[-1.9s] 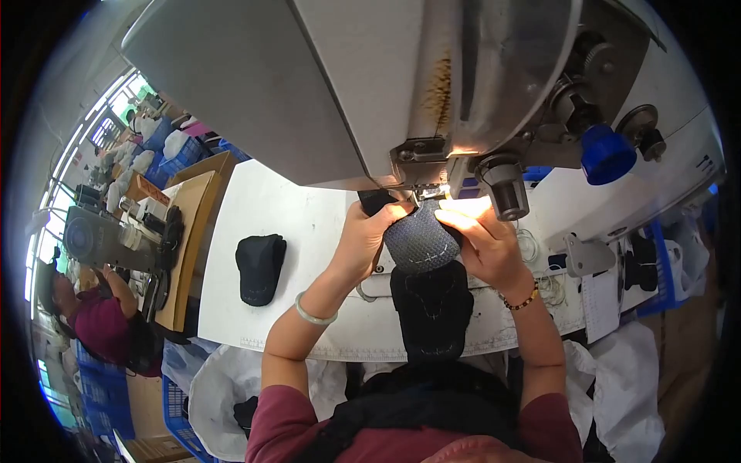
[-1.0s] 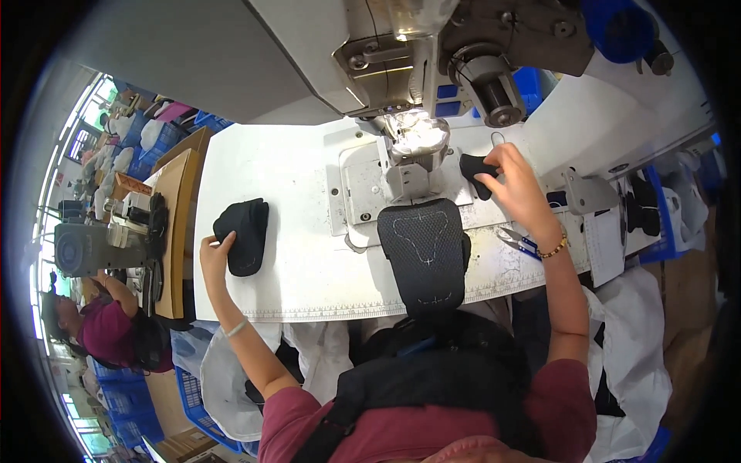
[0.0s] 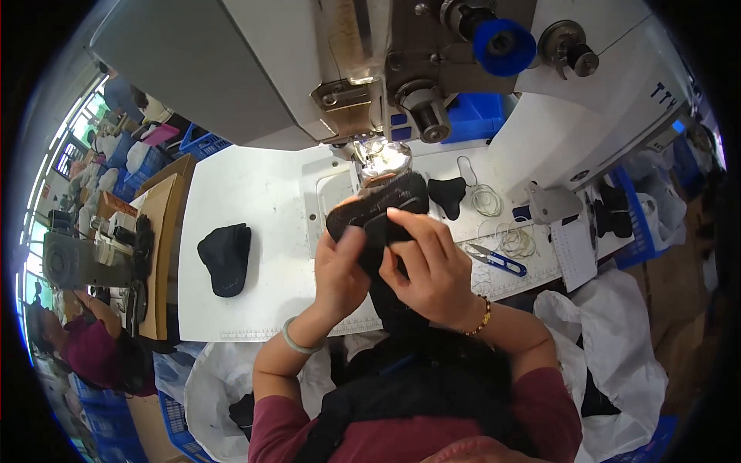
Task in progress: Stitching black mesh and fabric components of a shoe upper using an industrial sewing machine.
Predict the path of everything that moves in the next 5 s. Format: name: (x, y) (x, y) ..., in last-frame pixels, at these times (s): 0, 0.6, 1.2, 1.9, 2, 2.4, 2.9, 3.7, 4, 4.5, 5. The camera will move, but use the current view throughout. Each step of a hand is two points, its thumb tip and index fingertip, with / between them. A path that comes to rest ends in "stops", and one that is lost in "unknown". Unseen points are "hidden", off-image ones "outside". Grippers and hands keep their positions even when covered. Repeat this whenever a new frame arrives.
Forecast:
black mesh shoe tongue: (382, 237) (376, 215) (371, 211) (356, 224) (348, 219) (361, 193) (363, 192) (357, 185) (362, 177) stops
black T-shaped fabric patch: (386, 231) (387, 199) (382, 198) (354, 201) (341, 201) (350, 171) (354, 170) (354, 170) (355, 171) (335, 172) (338, 186)
left hand: (343, 221)/(360, 209) (378, 205)/(386, 197) (374, 206)/(385, 204) (345, 199)/(358, 195) (336, 199)/(346, 195) (344, 161)/(355, 159) (344, 164)/(355, 158) (350, 166)/(357, 160) (349, 167)/(354, 159) (351, 174)/(353, 167) (354, 177)/(358, 172)
right hand: (397, 248)/(405, 247) (401, 210)/(413, 213) (392, 208)/(410, 216) (397, 226)/(383, 231) (391, 229)/(371, 225) (389, 200)/(380, 176) (387, 206)/(378, 184) (403, 198)/(379, 177) (393, 204)/(375, 193) (392, 204)/(380, 191) (415, 188)/(398, 178)

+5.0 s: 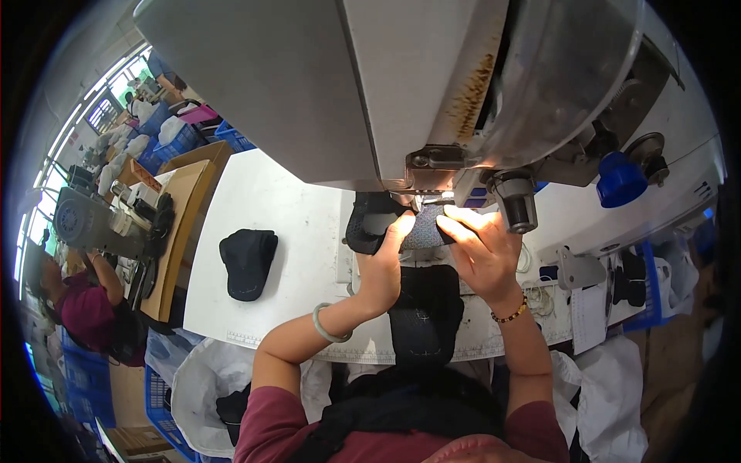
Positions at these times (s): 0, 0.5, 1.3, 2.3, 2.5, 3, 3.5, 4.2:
black T-shaped fabric patch: (383, 221) (388, 216) (402, 235) (420, 232) (421, 232) (429, 233) (421, 224) hidden
left hand: (402, 217)/(406, 211) (374, 189)/(390, 194) (391, 211)/(397, 199) (400, 253)/(403, 206) (403, 255)/(407, 205) (410, 253)/(426, 234) (396, 238)/(415, 220) (387, 214)/(396, 207)
right hand: (457, 237)/(445, 226) (456, 234)/(464, 232) (437, 251)/(422, 242) (458, 244)/(446, 237) (458, 244)/(446, 238) (457, 241)/(451, 234) (449, 242)/(439, 233) (431, 235)/(431, 218)

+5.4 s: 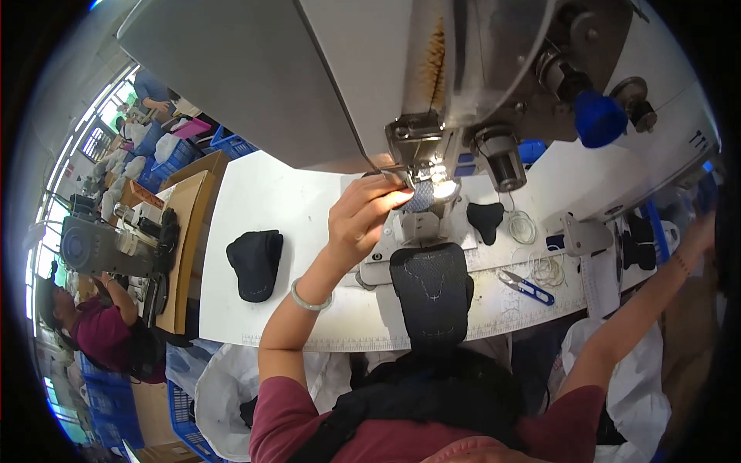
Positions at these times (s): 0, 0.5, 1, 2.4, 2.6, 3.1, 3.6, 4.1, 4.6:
black mesh shoe tongue: (417, 194) (416, 193) (418, 193) (425, 199) (425, 201) (419, 223) (419, 218) (414, 208) (406, 197)
black T-shaped fabric patch: hidden hidden hidden hidden hidden (419, 221) (418, 215) (414, 200) (398, 194)
left hand: (389, 206)/(404, 194) (389, 201)/(405, 192) (389, 204)/(406, 193) (393, 219)/(415, 198) (390, 221)/(408, 197) (392, 241)/(409, 208) (395, 232)/(410, 205) (388, 210)/(403, 188) (380, 203)/(386, 179)

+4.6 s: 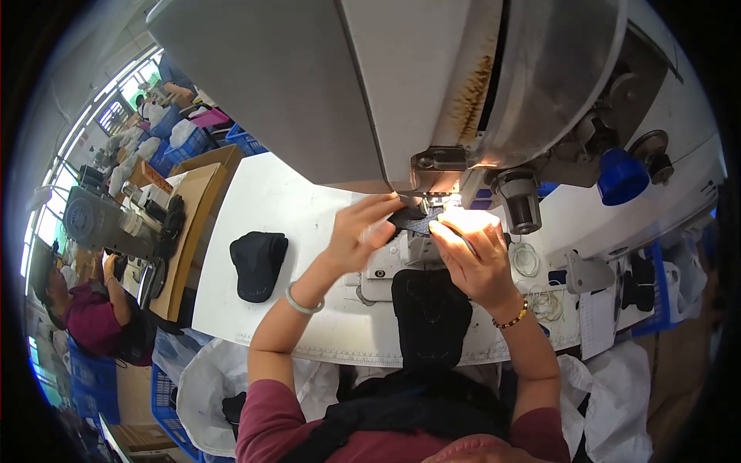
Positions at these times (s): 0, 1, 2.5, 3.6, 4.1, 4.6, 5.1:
black mesh shoe tongue: (417, 219) (396, 225) (405, 241) (431, 242) (426, 241) stops
black T-shaped fabric patch: (410, 215) (404, 212) (397, 225) (400, 217) (402, 215) (402, 215) (407, 211)
left hand: (391, 221)/(399, 199) (399, 197)/(416, 187) (405, 227)/(412, 214) (423, 221)/(420, 210) (421, 225)/(417, 210) (423, 223)/(416, 206) (403, 213)/(406, 204)
right hand: (440, 243)/(432, 228) (441, 244)/(436, 230) (450, 257)/(435, 246) (466, 245)/(457, 229) (465, 242)/(450, 230) (464, 243)/(451, 231) (464, 239)/(456, 229)

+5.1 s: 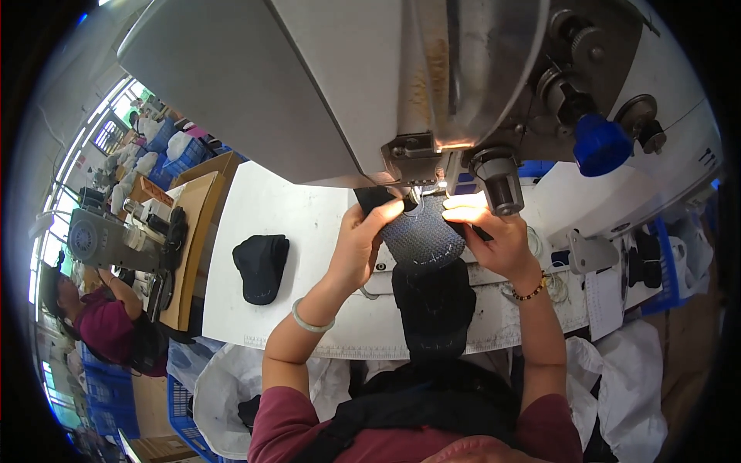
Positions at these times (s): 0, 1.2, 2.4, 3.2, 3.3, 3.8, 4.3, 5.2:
black mesh shoe tongue: (416, 229) (259, 269) stops
black mesh shoe tongue: (434, 308) (430, 307) (426, 250) (424, 248) (423, 248) (425, 265) (398, 257) (417, 228)
black T-shaped fabric patch: hidden (492, 235) (436, 235) (430, 233) (429, 234) (426, 238) (385, 235) (404, 204)
left hand: (396, 204)/(399, 196) (417, 296)/(406, 261) (430, 243)/(439, 242) (427, 242)/(440, 237) (428, 243)/(437, 238) (419, 236)/(430, 235) (380, 234)/(392, 231) (398, 192)/(411, 191)
right hand: (460, 226)/(451, 217) (504, 230)/(507, 219) (447, 235)/(463, 240) (439, 232)/(456, 241) (436, 232)/(454, 242) (488, 230)/(499, 217) (436, 270)/(409, 264) (430, 244)/(425, 217)

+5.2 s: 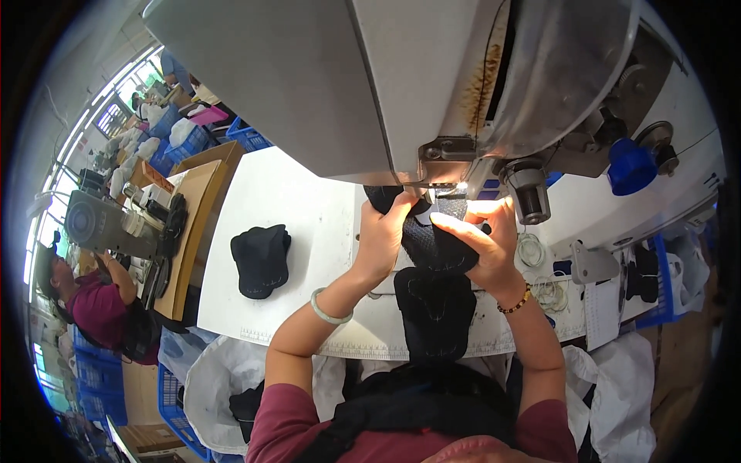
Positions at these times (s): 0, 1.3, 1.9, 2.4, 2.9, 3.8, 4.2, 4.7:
black mesh shoe tongue: (428, 229) (428, 222) (430, 217) (421, 220) (420, 222) (414, 223) (424, 226) (429, 227)
black T-shaped fabric patch: (416, 205) (416, 206) (399, 200) (391, 213) (400, 207) (412, 231) (429, 231) (436, 230)
left hand: (410, 192)/(422, 192) (411, 202)/(420, 198) (410, 203)/(421, 198) (414, 212)/(417, 204) (355, 203)/(408, 201) (410, 207)/(413, 198) (415, 218)/(416, 208) (412, 251)/(425, 216)
right hand: (438, 246)/(436, 219) (451, 247)/(432, 235) (453, 248)/(436, 236) (466, 239)/(461, 226) (476, 219)/(479, 212) (438, 251)/(433, 242) (463, 246)/(458, 239) (474, 239)/(465, 232)

